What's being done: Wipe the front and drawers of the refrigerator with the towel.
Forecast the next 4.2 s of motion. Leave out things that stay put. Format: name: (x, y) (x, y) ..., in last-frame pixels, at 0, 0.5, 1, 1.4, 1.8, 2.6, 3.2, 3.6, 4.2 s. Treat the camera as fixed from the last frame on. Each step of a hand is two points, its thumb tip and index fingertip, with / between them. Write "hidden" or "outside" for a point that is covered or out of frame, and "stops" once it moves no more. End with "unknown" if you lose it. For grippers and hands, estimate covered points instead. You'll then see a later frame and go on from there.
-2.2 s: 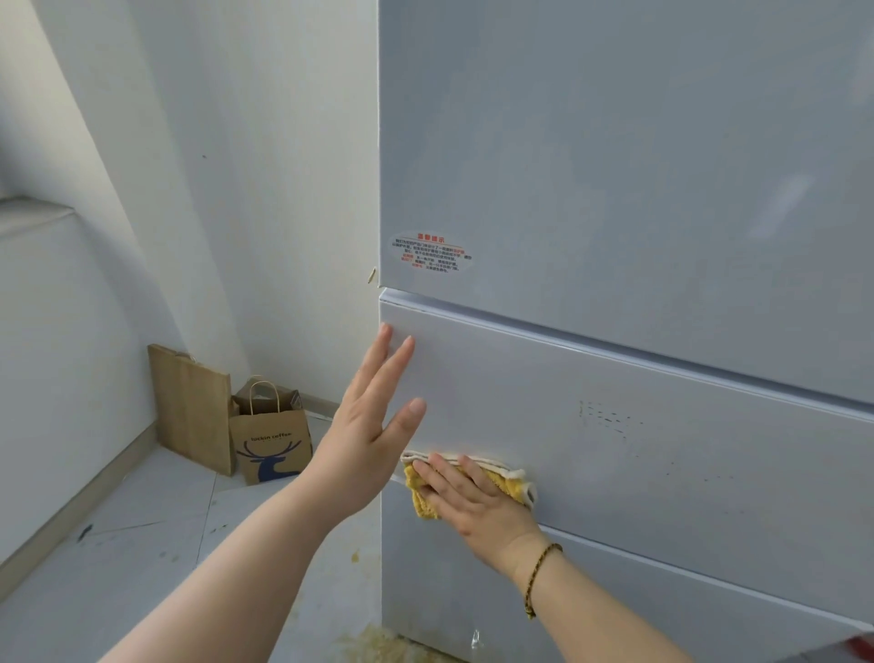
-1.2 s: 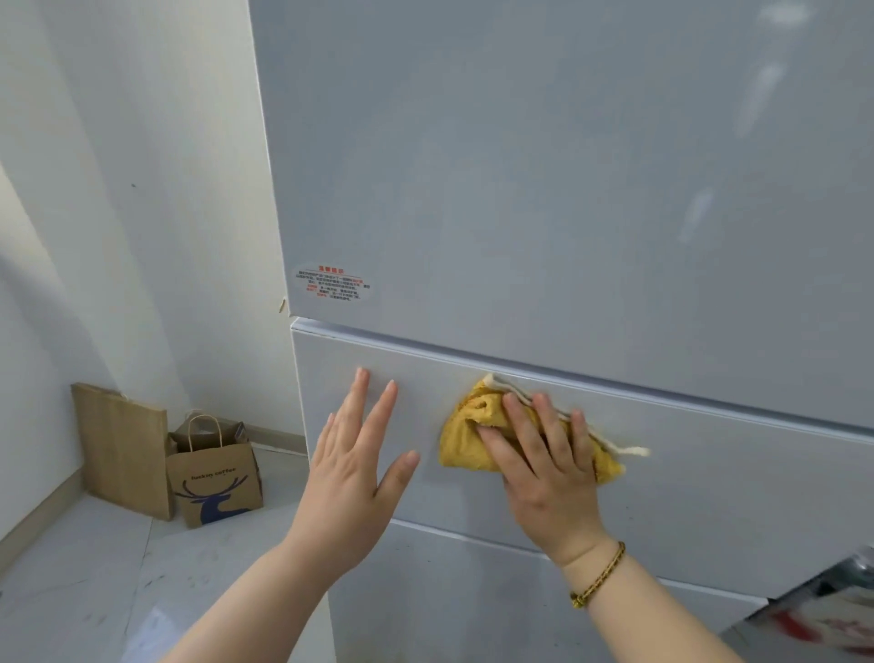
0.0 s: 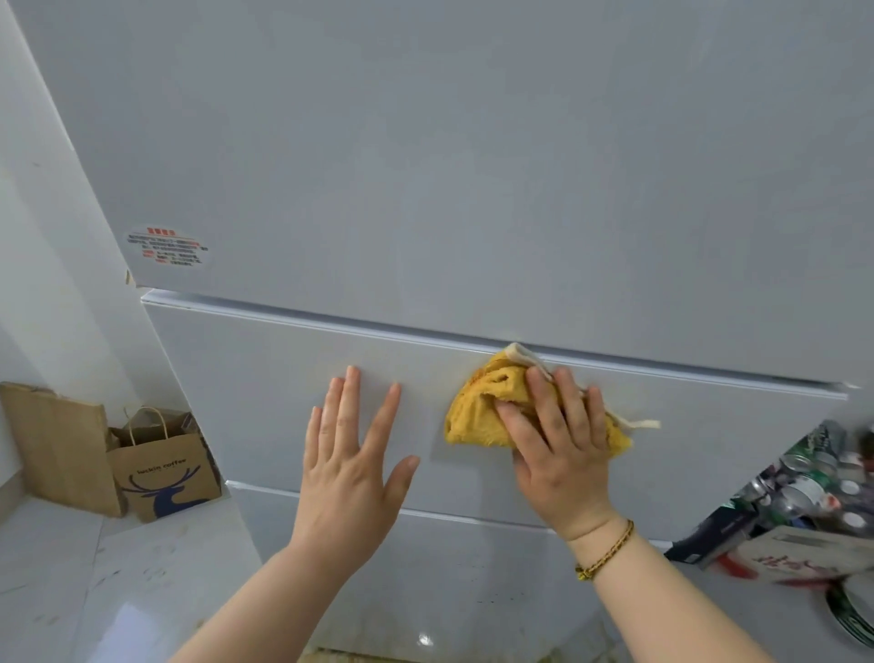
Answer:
yellow towel with white trim: (524, 405) (547, 440) (567, 469) (764, 450) (630, 427) (521, 493) (444, 356) (229, 382) (530, 475)
left hand: (412, 435)/(395, 372) (414, 433)/(389, 364) (515, 455)/(509, 383) (550, 462)/(541, 389) (523, 464)/(495, 405) (382, 465)/(372, 406) (209, 421)/(202, 350) (154, 370)/(196, 358) (157, 372)/(203, 353)
right hand: (516, 411)/(494, 385) (545, 437)/(507, 417) (563, 465)/(523, 449) (737, 445)/(806, 428) (599, 426)/(662, 404) (495, 491)/(552, 495) (426, 373)/(448, 338) (214, 399)/(202, 365) (532, 487)/(520, 452)

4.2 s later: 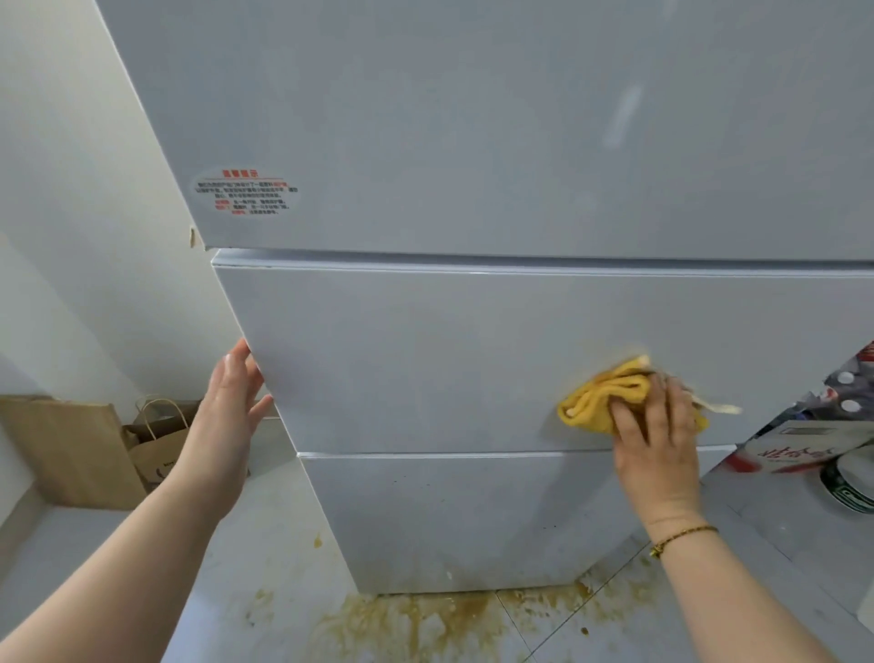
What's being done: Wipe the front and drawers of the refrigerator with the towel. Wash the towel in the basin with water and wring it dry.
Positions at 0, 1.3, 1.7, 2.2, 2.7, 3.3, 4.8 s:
yellow towel with white trim: (621, 399) outside hidden hidden outside outside outside
left hand: (231, 346)/(271, 321) outside unknown
right hand: (621, 410)/(611, 378) outside unknown

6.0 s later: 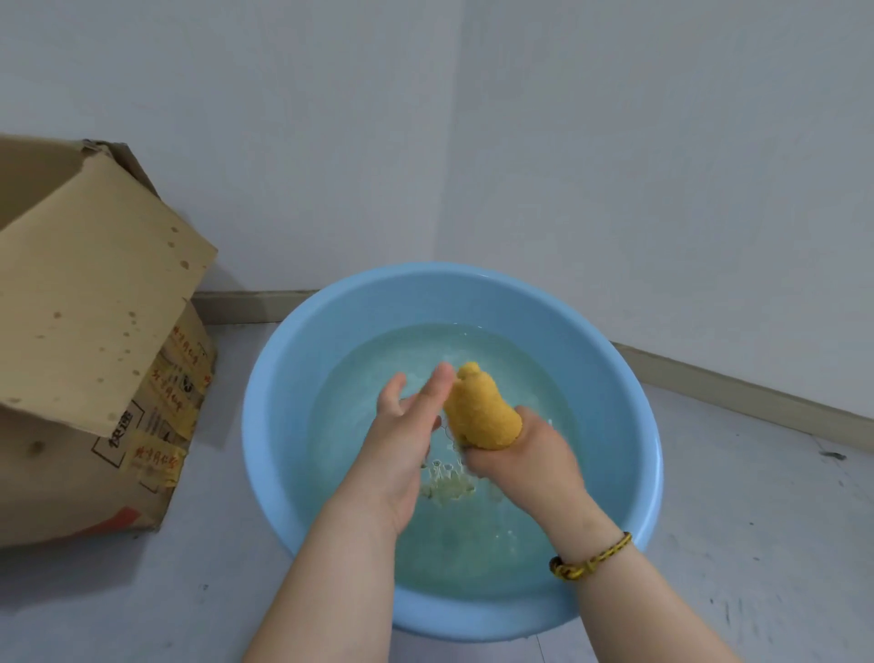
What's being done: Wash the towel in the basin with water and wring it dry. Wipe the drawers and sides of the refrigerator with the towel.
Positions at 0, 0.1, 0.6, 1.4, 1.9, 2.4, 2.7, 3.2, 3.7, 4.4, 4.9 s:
yellow towel with white trim: (482, 413) (474, 440) (448, 416) (461, 425) (461, 425) (446, 432) (450, 429) (496, 379) hidden hidden hidden
left hand: (478, 354)/(434, 364) (497, 366)/(413, 358) (446, 358)/(445, 371) (437, 361)/(451, 381) (466, 369)/(461, 374) (442, 352)/(448, 408) (450, 352)/(452, 401) (444, 386)/(454, 349) unknown
right hand: (461, 455)/(489, 445) (480, 451)/(499, 433) (429, 454)/(430, 428) (462, 461)/(482, 448) (450, 445)/(462, 403) (423, 477)/(428, 456) (438, 479)/(438, 458) (482, 429)/(476, 401) unknown

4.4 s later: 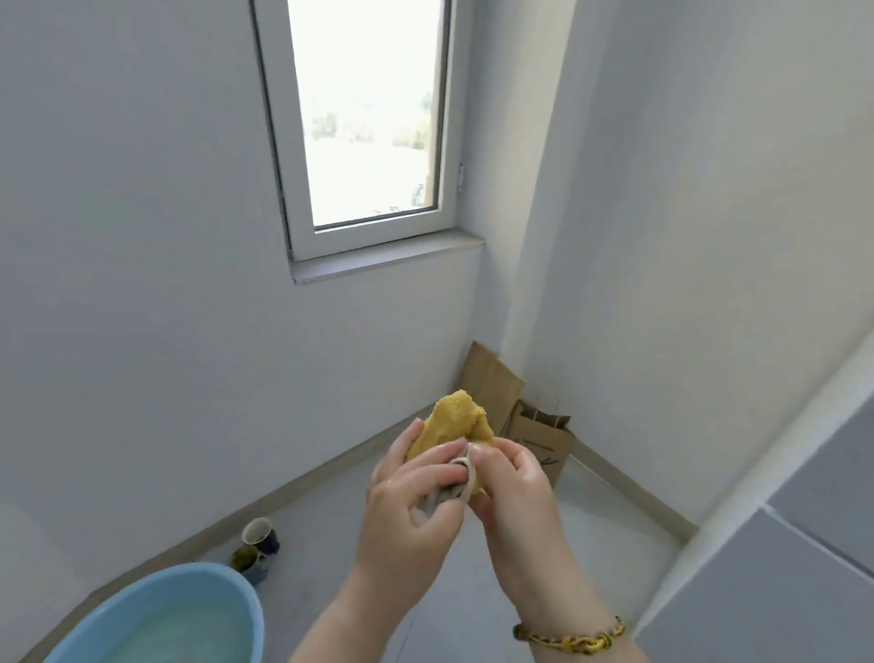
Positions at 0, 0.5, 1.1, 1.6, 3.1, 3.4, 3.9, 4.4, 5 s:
yellow towel with white trim: (452, 440) (850, 559) outside outside outside outside outside outside outside
left hand: (473, 491)/(502, 473) (838, 517)/(848, 527) (851, 490)/(859, 512) outside (791, 549)/(779, 528) (792, 593)/(773, 564) (790, 614)/(771, 586) (782, 576)/(779, 559) (784, 531)/(787, 537)
right hand: (461, 448)/(464, 439) outside outside outside outside outside outside outside outside

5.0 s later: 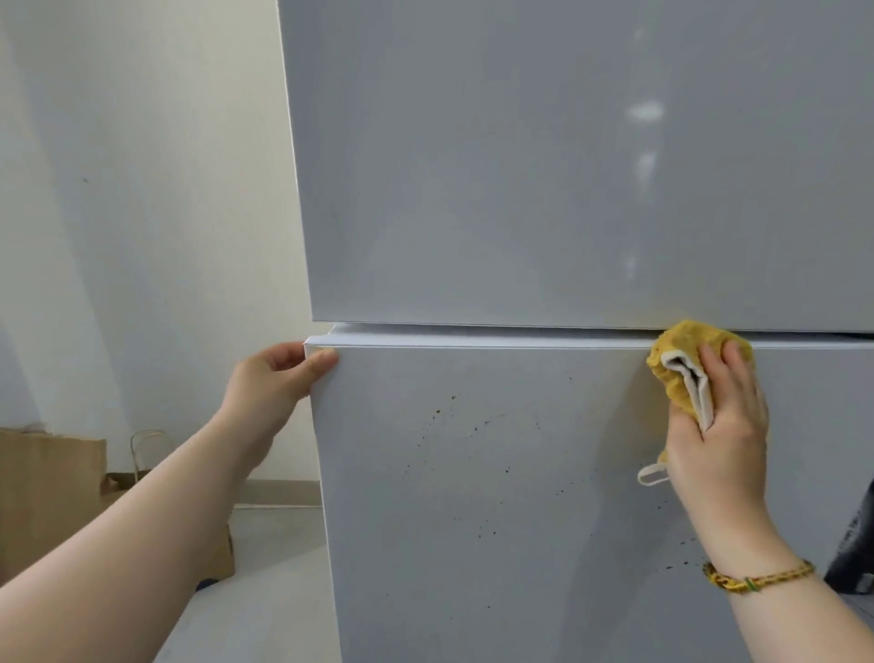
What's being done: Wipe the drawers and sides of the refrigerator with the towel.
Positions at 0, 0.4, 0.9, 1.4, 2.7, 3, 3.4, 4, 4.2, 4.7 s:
yellow towel with white trim: (694, 369) (647, 375) (411, 440) (399, 466) (625, 383) (554, 466) (671, 407) (718, 398) (828, 388) (783, 450)
gray bottom refrigerator door: (594, 574) (571, 554) (547, 554) stops
left hand: (335, 347)/(338, 351) (336, 338)/(346, 341) (332, 334)/(330, 353) (333, 337)/(329, 356) (444, 409)/(435, 353) (459, 406)/(417, 361) (490, 401)/(442, 362) (564, 422)/(502, 366) (568, 427)/(500, 367) (572, 428)/(501, 366)
right hand: (665, 383)/(696, 340) (609, 375)/(646, 341) (387, 464)/(369, 430) (392, 472)/(365, 459) (594, 407)/(589, 364) (537, 487)/(515, 445) (617, 409)/(650, 369) (671, 404)/(691, 366) (793, 384)/(844, 349) (727, 449)/(778, 421)

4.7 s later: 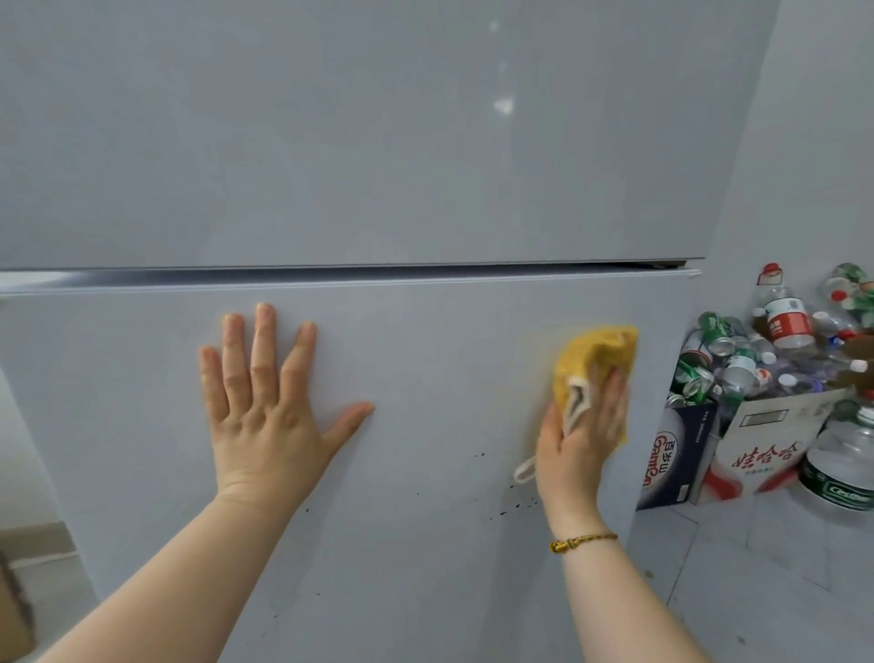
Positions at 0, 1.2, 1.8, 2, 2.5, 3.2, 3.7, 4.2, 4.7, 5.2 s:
yellow towel with white trim: (594, 383) (466, 494) (405, 443) (389, 453) (299, 490) (221, 481) (154, 466) (214, 392) (192, 482) (217, 628)
left hand: (372, 383)/(297, 322) (288, 469)/(239, 406) (257, 476)/(236, 408) (248, 476)/(237, 413) (110, 507)/(63, 429) (17, 541)/outside outside outside/(23, 486) (16, 577)/(35, 479) (80, 597)/(76, 535)
right hand: (549, 389)/(591, 356) (436, 517)/(445, 469) (368, 469)/(375, 418) (372, 481)/(340, 433) (304, 508)/(244, 482) (232, 484)/(168, 477) (148, 474)/(91, 459) (187, 427)/(170, 377) (178, 497)/(136, 468) (215, 630)/(179, 625)

